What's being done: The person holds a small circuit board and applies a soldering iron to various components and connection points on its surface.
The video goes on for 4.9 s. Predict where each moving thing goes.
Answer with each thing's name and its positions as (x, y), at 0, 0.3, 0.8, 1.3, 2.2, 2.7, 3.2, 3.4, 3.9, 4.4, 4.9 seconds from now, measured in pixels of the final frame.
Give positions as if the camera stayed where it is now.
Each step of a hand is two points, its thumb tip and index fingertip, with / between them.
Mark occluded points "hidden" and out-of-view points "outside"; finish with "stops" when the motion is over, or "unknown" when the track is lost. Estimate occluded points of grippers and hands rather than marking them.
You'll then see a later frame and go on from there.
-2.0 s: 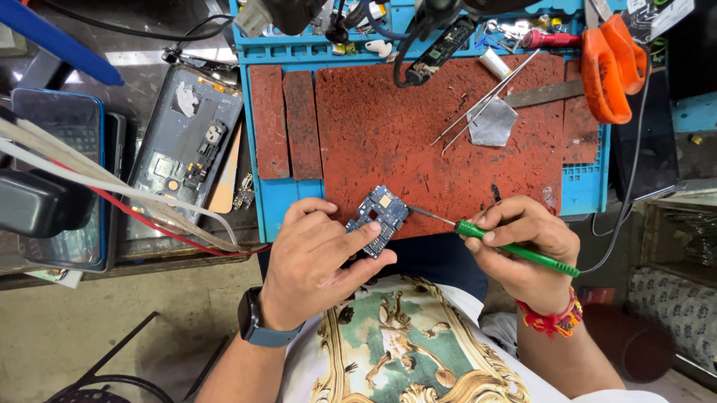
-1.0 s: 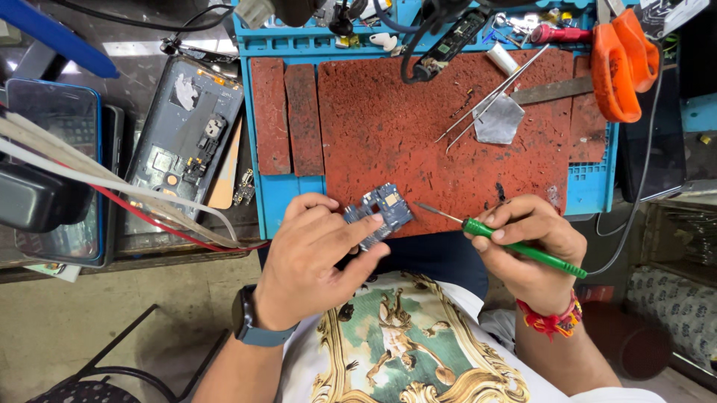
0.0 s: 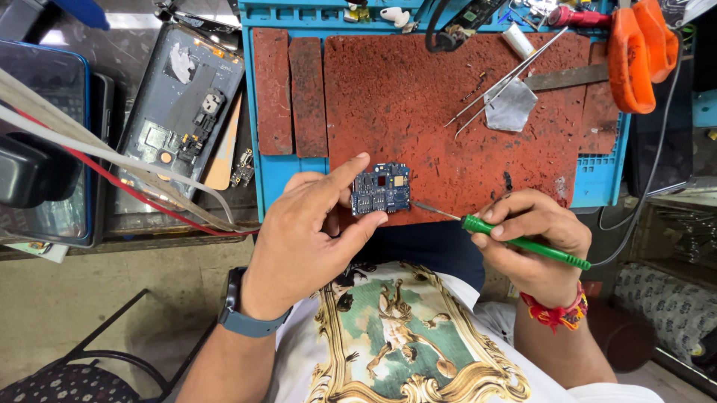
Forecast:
small blue circuit board: (381, 189) (381, 190) (384, 192) (381, 191) (384, 198) (386, 213) (387, 213) (388, 213) (388, 213) (388, 215) (391, 231)
green soldering iron: (500, 233) (499, 234) (508, 221) (509, 219) (513, 182) (407, 151) (403, 155) (401, 156) (410, 154) (411, 158) (402, 173)
left hand: (379, 224)/(365, 155) (380, 226)/(366, 158) (387, 229)/(373, 162) (383, 228)/(367, 165) (383, 236)/(367, 179) (382, 252)/(375, 204) (384, 253)/(375, 207) (384, 252)/(375, 206) (384, 252)/(375, 206) (384, 255)/(373, 209) (387, 266)/(376, 223)
right hand: (480, 238)/(496, 235) (478, 236)/(496, 234) (486, 219)/(503, 213) (490, 220)/(509, 211) (512, 190)/(532, 184) (411, 163)/(420, 147) (408, 169)/(415, 155) (408, 170)/(415, 157) (415, 168)/(422, 154) (415, 172)/(425, 158) (407, 191)/(413, 182)

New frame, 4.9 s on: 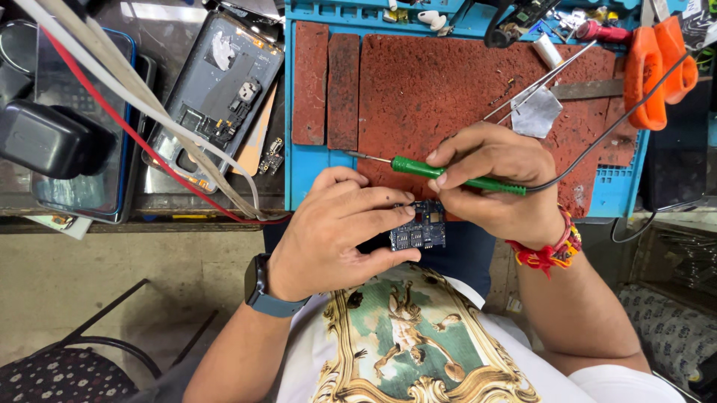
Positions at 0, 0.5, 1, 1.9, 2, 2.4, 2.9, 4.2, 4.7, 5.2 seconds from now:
small blue circuit board: (418, 226) (418, 226) (422, 193) stops
green soldering iron: (432, 171) (427, 172) (482, 132) (496, 126) (497, 127) (510, 130) (491, 174) (470, 186) (467, 192) (549, 162)
dark-stained red rubber strip: (343, 92) (343, 92) (343, 92) (336, 93) (329, 103) (346, 161) (346, 167) (339, 169) (339, 171) (307, 120)
left hand: (413, 259)/(408, 216) (413, 260)/(409, 216) (416, 233)/(414, 181) (335, 117)/(358, 23) (327, 112)/(340, 50) (349, 171)/(338, 126) (360, 165)/(354, 137) (353, 168)/(342, 139) (353, 168)/(343, 138) (340, 145)/(314, 108)
right hand: (435, 189)/(444, 179) (431, 194)/(439, 187) (477, 148)/(497, 148) (497, 139)/(516, 142) (500, 141)/(518, 144) (515, 140)/(538, 145) (504, 174)/(524, 171) (480, 197)/(501, 191) (478, 206)/(497, 196) (563, 179)/(597, 156)

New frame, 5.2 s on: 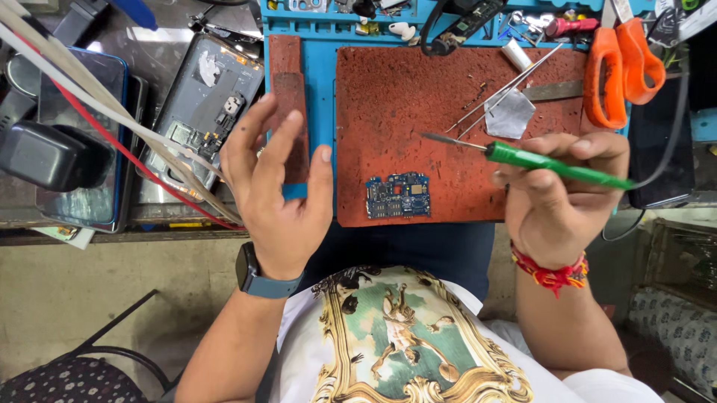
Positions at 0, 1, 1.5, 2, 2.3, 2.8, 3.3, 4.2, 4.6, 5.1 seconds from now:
green soldering iron: (527, 159) (529, 184) (527, 184) (525, 184) (526, 184) (528, 187) (527, 180) (531, 184) (529, 186) (526, 186)
left hand: (323, 150)/(294, 116) (399, 231)/(388, 181) (396, 229)/(386, 181) (396, 226)/(383, 175) (396, 224)/(384, 174) (402, 232)/(384, 172) (405, 234)/(392, 176) (414, 231)/(406, 175) (411, 230)/(401, 173) (410, 229)/(399, 172)
right hand: (540, 175)/(573, 151) (534, 186)/(561, 164) (528, 185)/(553, 169) (527, 187)/(550, 171) (524, 186)/(549, 171) (522, 190)/(555, 171) (518, 181)/(539, 163) (528, 181)/(550, 169) (523, 182)/(544, 171) (518, 183)/(539, 171)

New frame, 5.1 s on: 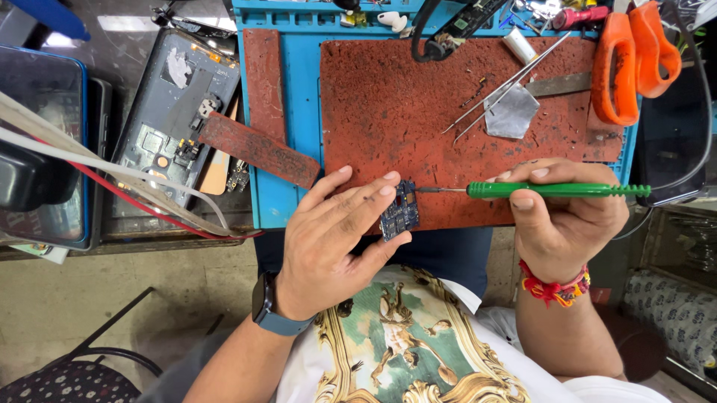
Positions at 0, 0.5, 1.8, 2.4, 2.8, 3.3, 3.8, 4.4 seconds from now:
green soldering iron: (530, 190) (531, 190) (537, 192) (530, 204) (519, 204) (520, 205) (520, 195) (522, 200)
right hand: (521, 187)/(545, 173) (522, 187)/(548, 174) (532, 191)/(555, 175) (532, 205)/(558, 191) (515, 206)/(538, 198) (517, 204)/(540, 195) (518, 192)/(542, 189) (513, 207)/(539, 192)

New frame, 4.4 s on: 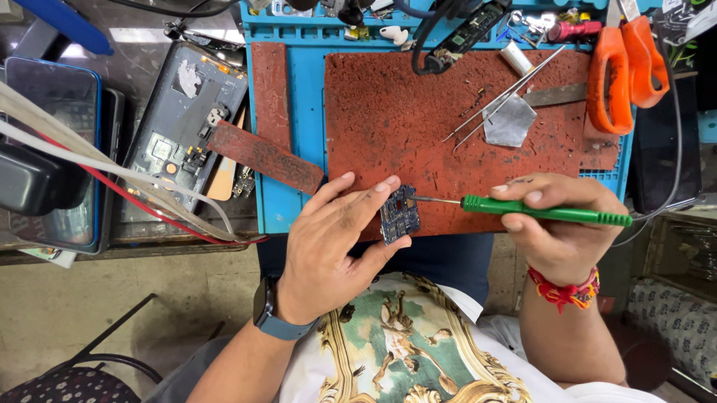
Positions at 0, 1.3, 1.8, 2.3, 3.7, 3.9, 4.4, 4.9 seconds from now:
small blue circuit board: (399, 214) (400, 214) (400, 214) (402, 214) (380, 196) (375, 200) (385, 185) (400, 202)
green soldering iron: (518, 208) (517, 208) (522, 205) (519, 207) (583, 173) (597, 178) (544, 202) (536, 196)
left hand: (406, 243)/(385, 179) (408, 244)/(387, 181) (407, 244)/(386, 180) (407, 244)/(389, 180) (384, 231)/(367, 166) (367, 233)/(355, 168) (368, 208)/(323, 147) (384, 229)/(374, 138)
right hand: (510, 215)/(534, 201) (506, 216)/(531, 193) (513, 210)/(534, 195) (513, 209)/(533, 199) (600, 178)/(605, 162) (614, 186)/(620, 170) (544, 211)/(572, 199) (536, 204)/(564, 187)

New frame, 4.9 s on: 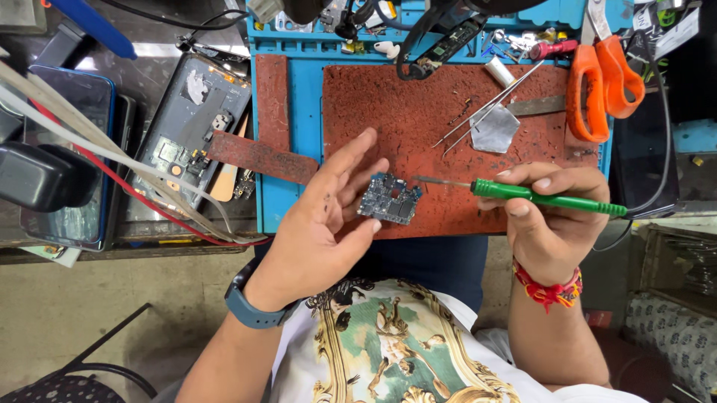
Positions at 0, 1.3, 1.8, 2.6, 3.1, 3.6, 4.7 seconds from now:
green soldering iron: (519, 194) (502, 203) (506, 204) (504, 204) (505, 205) (507, 204) (532, 208)
right hand: (519, 201)/(545, 185) (494, 208)/(521, 192) (497, 208)/(526, 196) (496, 207)/(526, 192) (496, 209)/(525, 194) (499, 208)/(527, 194) (516, 205)/(549, 201)

